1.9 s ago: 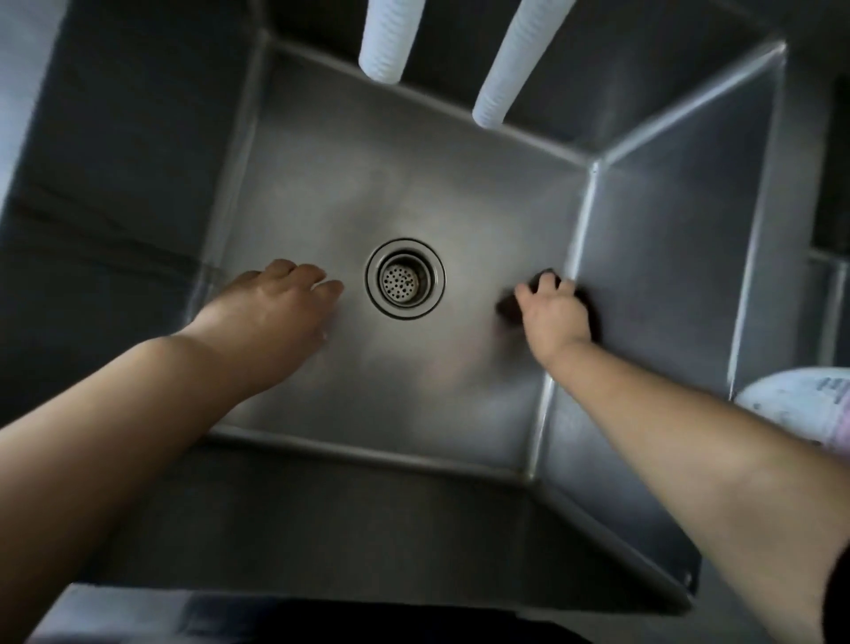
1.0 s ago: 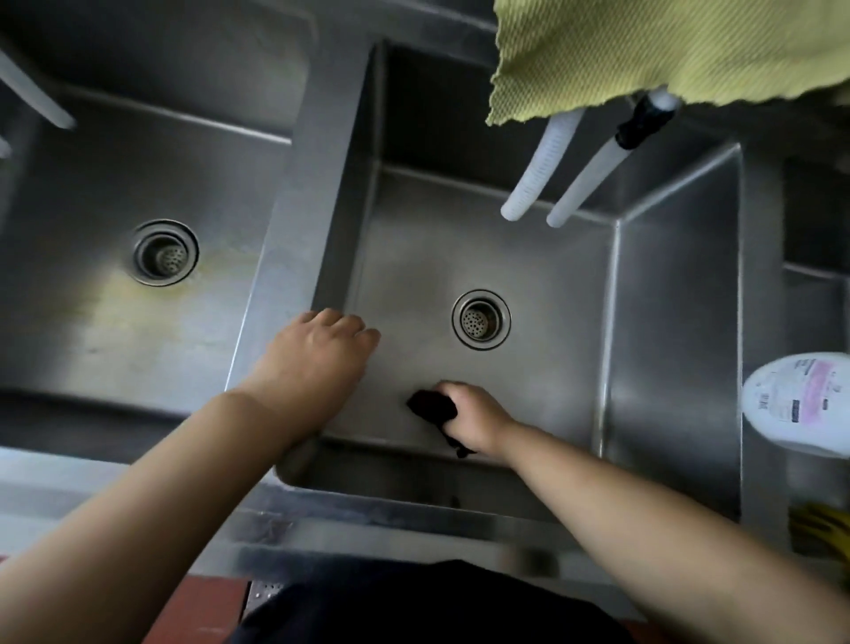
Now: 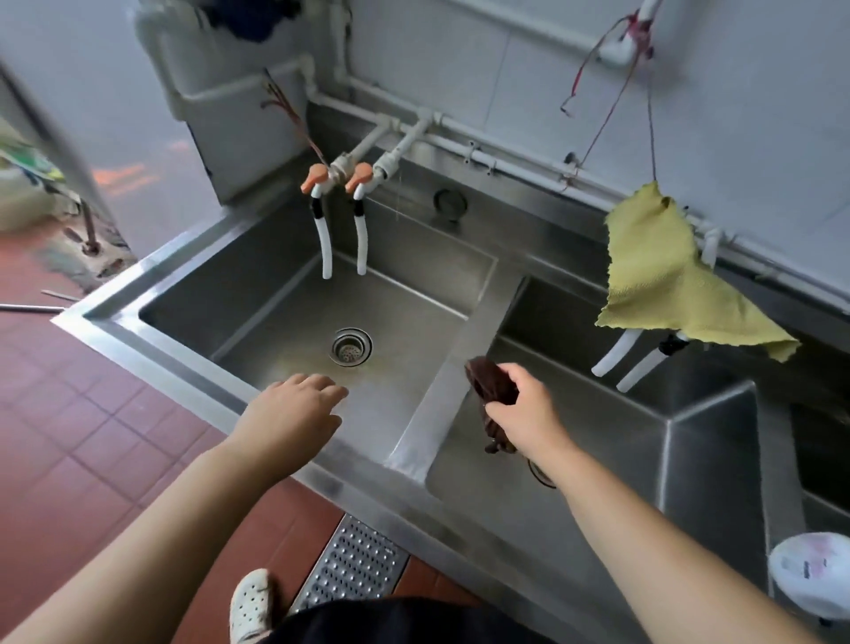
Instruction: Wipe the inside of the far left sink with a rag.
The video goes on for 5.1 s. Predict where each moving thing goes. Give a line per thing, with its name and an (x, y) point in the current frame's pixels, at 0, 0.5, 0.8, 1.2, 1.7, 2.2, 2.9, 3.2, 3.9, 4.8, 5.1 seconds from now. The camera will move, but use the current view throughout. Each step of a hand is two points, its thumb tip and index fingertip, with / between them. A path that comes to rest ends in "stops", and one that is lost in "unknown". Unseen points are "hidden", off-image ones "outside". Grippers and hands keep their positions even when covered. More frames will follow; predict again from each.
dark brown rag: (493, 392) (337, 357) (347, 363) (375, 349) (373, 366) (415, 314) (415, 365) (406, 377) (401, 326) (462, 269) (431, 251)
left hand: (345, 405)/(356, 377) (168, 349)/(196, 332) (223, 341)/(247, 328) (291, 316)/(308, 311) (323, 333)/(346, 327) (296, 356)/(322, 335) (326, 342)/(347, 318) stops
right hand: (494, 409)/(482, 376) (339, 376)/(337, 344) (351, 378)/(352, 355) (375, 360)/(382, 352) (355, 386)/(368, 355) (412, 327)/(414, 307) (407, 379)/(414, 366) (390, 393)/(404, 372) (397, 338)/(398, 319) (457, 279)/(469, 272) (422, 255)/(432, 253)

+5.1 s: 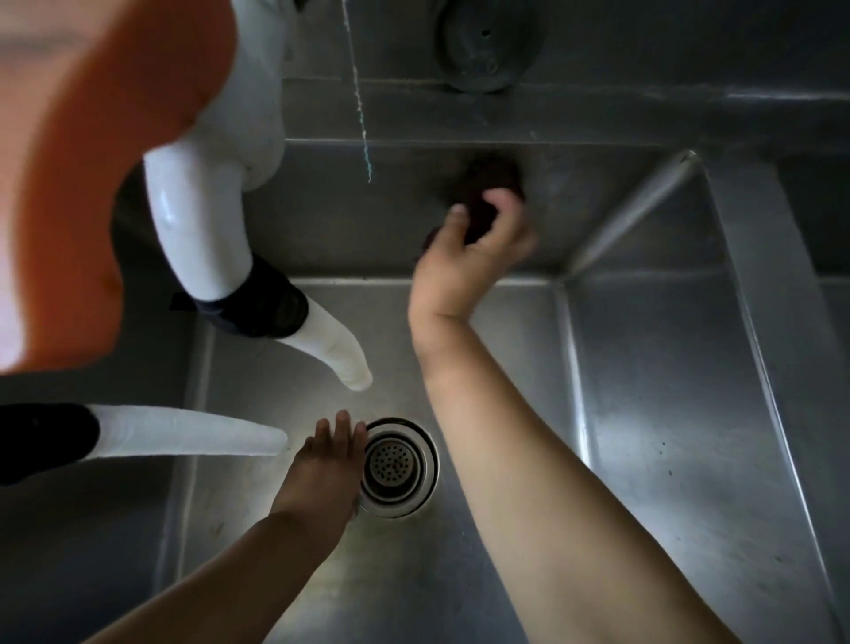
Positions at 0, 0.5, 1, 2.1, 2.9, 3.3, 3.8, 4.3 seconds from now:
dark brown rag: (481, 197) (598, 184) (441, 237) (470, 232) hidden hidden (255, 220) (179, 189)
left hand: (353, 493)/(360, 412) (355, 501)/(358, 415) (346, 488)/(359, 413) (341, 512)/(355, 433) (152, 562)/(155, 517) (142, 528)/(155, 506) (143, 532)/(149, 506) (121, 486)/(140, 448)
right hand: (461, 217)/(482, 199) (567, 206)/(593, 181) (429, 274)/(431, 258) (458, 245)/(477, 238) unknown

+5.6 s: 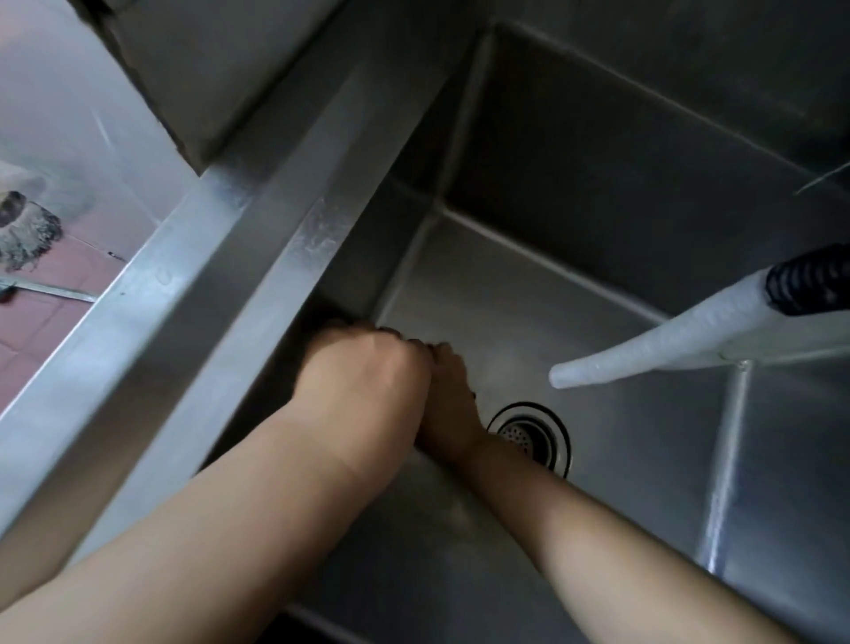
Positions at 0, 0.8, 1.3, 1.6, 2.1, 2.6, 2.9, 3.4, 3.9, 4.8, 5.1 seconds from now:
dark brown rag: (430, 349) (466, 379) (436, 369) (419, 364) (391, 355) (291, 559) (360, 577) (434, 437) (480, 509) (515, 596) (434, 625)
left hand: (415, 348)/(413, 339) (406, 358)/(413, 352) (375, 371)/(376, 366) (363, 376)/(363, 380) (360, 361)/(355, 379) (332, 362)/(326, 386) (338, 360)/(336, 382) (341, 365)/(341, 376) (344, 370)/(351, 366) (358, 391)/(348, 381) (375, 394)/(352, 377)
right hand: (397, 384)/(396, 364) (466, 395)/(447, 360) unknown

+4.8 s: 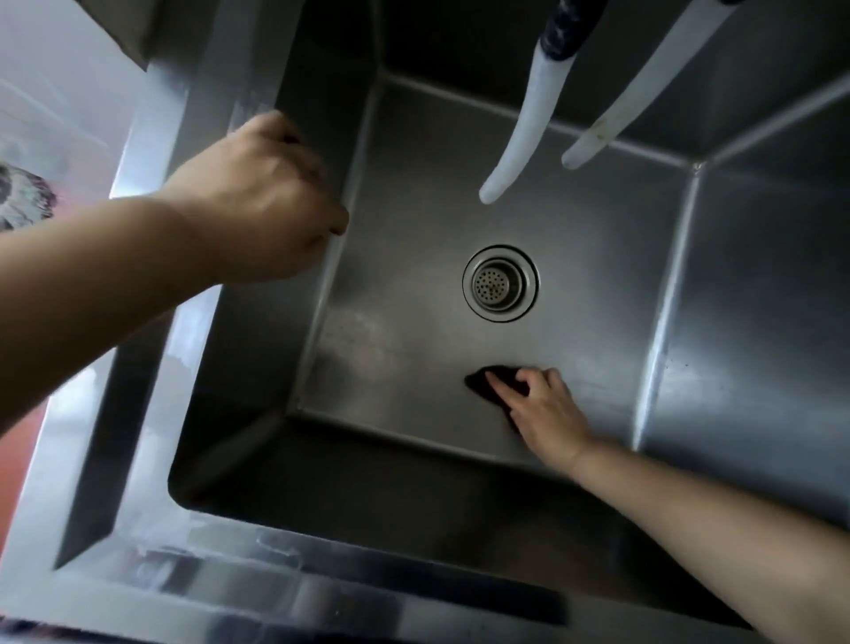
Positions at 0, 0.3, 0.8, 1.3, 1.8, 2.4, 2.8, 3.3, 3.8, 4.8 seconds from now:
dark brown rag: (499, 386) (438, 411) (507, 445) (571, 287) (556, 421) (678, 200) (619, 410) (679, 296) (750, 157) (753, 250)
left hand: (319, 221)/(315, 223) (330, 219)/(317, 220) (418, 313)/(427, 298) (447, 352)/(485, 297) (452, 385)/(486, 301) stops
right hand: (516, 420)/(490, 375) (443, 420)/(425, 391) (522, 435)/(489, 431) (579, 304)/(564, 269) (558, 417)/(541, 404) (690, 218)/(686, 199) (632, 420)/(607, 391) (633, 439)/(628, 438) (777, 171)/(772, 155) (806, 269)/(789, 264)

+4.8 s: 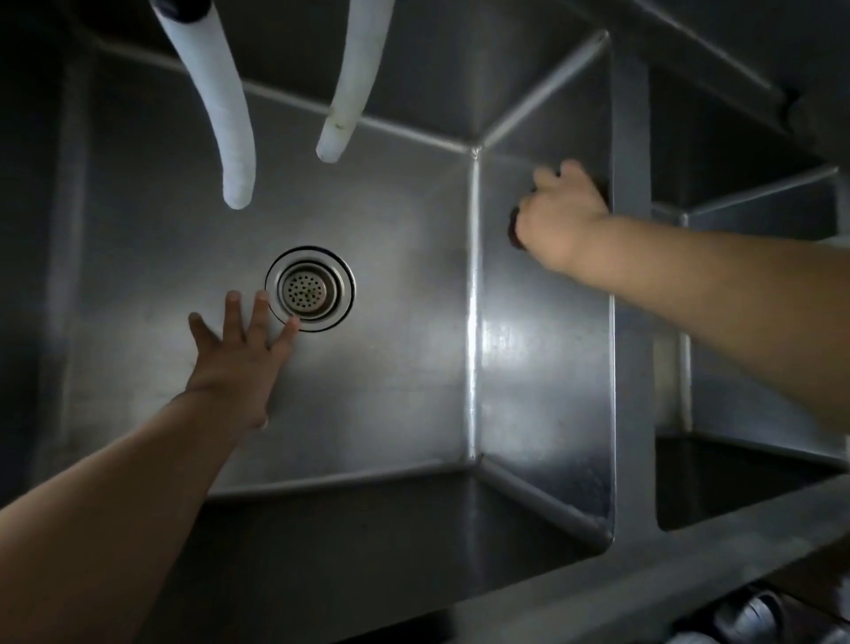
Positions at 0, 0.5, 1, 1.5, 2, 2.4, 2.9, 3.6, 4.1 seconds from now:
dark brown rag: (518, 226) (504, 400) (301, 287) (300, 295) (302, 297) (356, 281) (362, 350) (430, 391) (282, 512)
left hand: (270, 419)/(291, 312) (269, 416)/(289, 312) (267, 400)/(292, 308) (261, 395)/(292, 306) (264, 396)/(292, 302) (262, 400)/(293, 301) (266, 406)/(279, 299) (259, 405)/(260, 319) outside/(28, 463)
right hand: (555, 238)/(545, 235) (521, 419)/(507, 412) (321, 300)/(306, 283) (298, 294)/(292, 292) (316, 300)/(302, 298) (377, 313)/(356, 275) (389, 367)/(360, 345) (448, 409)/(423, 378) (286, 521)/(278, 521)

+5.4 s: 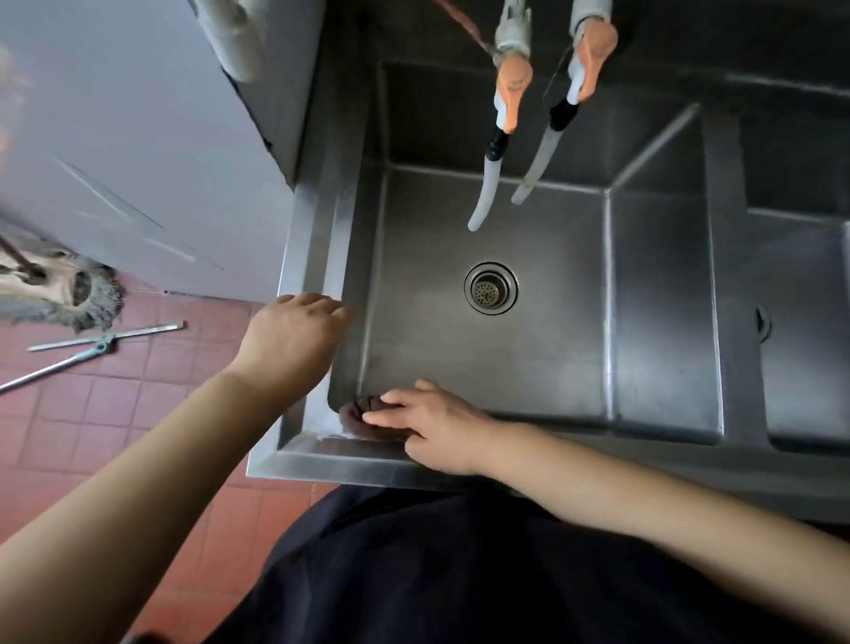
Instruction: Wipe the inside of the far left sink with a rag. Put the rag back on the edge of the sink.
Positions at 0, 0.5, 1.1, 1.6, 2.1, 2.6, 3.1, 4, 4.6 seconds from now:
dark brown rag: (372, 418) (476, 387) outside outside outside outside outside outside outside
left hand: (303, 342)/(329, 332) (327, 365)/(359, 344) (714, 454)/(764, 444) outside outside outside outside outside outside
right hand: (410, 430)/(362, 410) (507, 403)/(456, 369) outside outside outside outside outside outside outside

